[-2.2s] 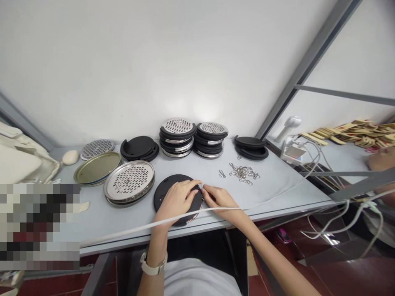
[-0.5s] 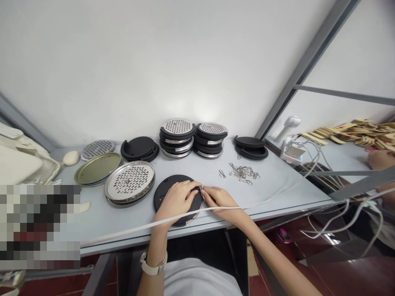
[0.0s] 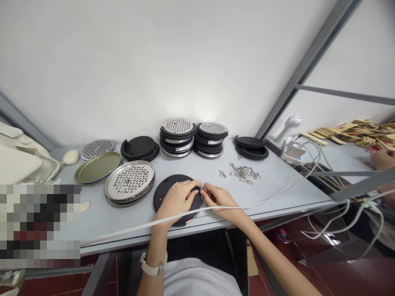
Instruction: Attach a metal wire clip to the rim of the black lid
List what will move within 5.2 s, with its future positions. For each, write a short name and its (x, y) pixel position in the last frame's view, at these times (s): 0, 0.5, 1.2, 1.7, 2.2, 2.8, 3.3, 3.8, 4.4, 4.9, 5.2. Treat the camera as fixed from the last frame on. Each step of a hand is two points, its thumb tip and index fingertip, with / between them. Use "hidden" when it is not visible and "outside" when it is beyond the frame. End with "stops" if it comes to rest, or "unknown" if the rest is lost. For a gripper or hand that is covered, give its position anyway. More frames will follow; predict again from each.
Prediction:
round black lid with metal rim: (178, 201) (178, 200) (178, 201) (179, 201) (181, 204) stops
left hand: (196, 191)/(203, 190) (197, 191)/(203, 190) (196, 191)/(197, 186) (196, 191)/(196, 190) (198, 191)/(195, 191) (199, 191)/(199, 182) (201, 193)/(209, 186) stops

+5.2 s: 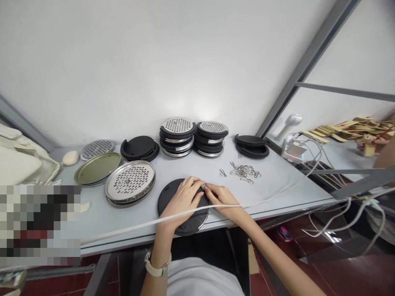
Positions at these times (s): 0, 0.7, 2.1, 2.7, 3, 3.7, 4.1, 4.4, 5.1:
right hand: (206, 189)/(202, 194) (205, 188)/(203, 197) (205, 188)/(205, 197) (205, 190)/(207, 199) (205, 190)/(207, 199) (205, 190)/(206, 198) (205, 190)/(208, 199) (204, 191)/(202, 195) (204, 190)/(202, 196)

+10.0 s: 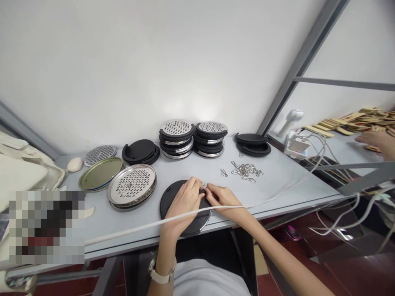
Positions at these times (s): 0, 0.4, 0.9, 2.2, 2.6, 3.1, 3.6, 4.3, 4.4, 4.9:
left hand: (203, 194)/(207, 193) (202, 193)/(205, 192) (202, 193)/(209, 186) (201, 192)/(208, 186) (202, 191)/(209, 184) stops
right hand: (207, 191)/(211, 199) (207, 190)/(210, 197) (207, 191)/(203, 192) stops

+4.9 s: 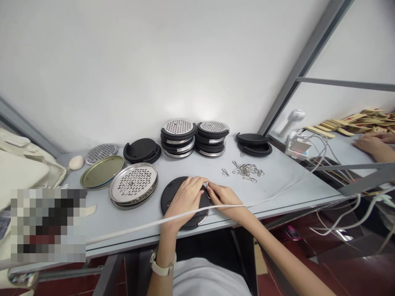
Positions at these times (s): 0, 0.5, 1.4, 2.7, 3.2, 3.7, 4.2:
right hand: (208, 188)/(206, 192) (208, 188)/(204, 190) (208, 189)/(206, 192) (208, 189)/(211, 197) (209, 190)/(213, 198) (208, 191)/(213, 198) (209, 191)/(211, 196)

